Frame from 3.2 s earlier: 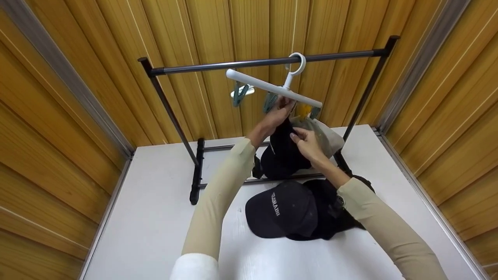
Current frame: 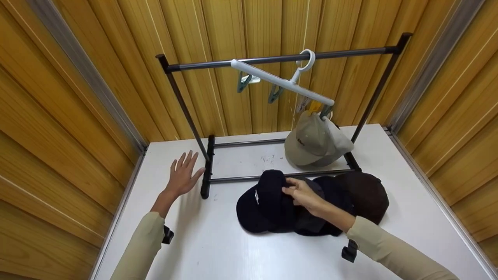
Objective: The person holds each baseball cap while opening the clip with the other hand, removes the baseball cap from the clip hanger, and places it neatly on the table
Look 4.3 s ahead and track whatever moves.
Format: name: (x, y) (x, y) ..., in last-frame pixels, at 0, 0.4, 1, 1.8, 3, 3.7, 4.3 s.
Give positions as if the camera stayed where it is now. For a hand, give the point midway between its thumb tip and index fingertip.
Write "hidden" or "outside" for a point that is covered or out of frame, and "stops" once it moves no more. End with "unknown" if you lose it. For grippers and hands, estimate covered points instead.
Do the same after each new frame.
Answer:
left hand: (204, 164) (205, 167) (208, 170) (212, 173) (291, 143) (316, 108) (321, 108)
right hand: (284, 188) (293, 202) (295, 208) (320, 176) (337, 157) (331, 139) (323, 129)

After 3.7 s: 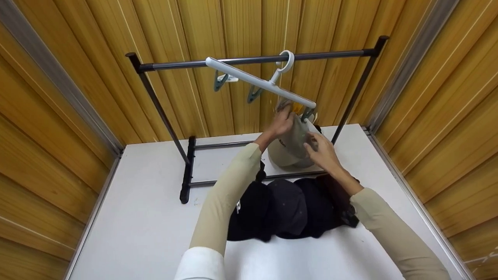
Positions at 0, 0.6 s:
right hand: (311, 141) (303, 130)

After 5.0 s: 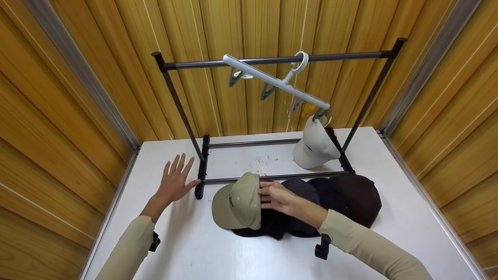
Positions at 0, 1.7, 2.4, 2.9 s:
left hand: (200, 172) (264, 164) (320, 125) (330, 112)
right hand: (259, 191) (341, 151) (338, 135) (330, 129)

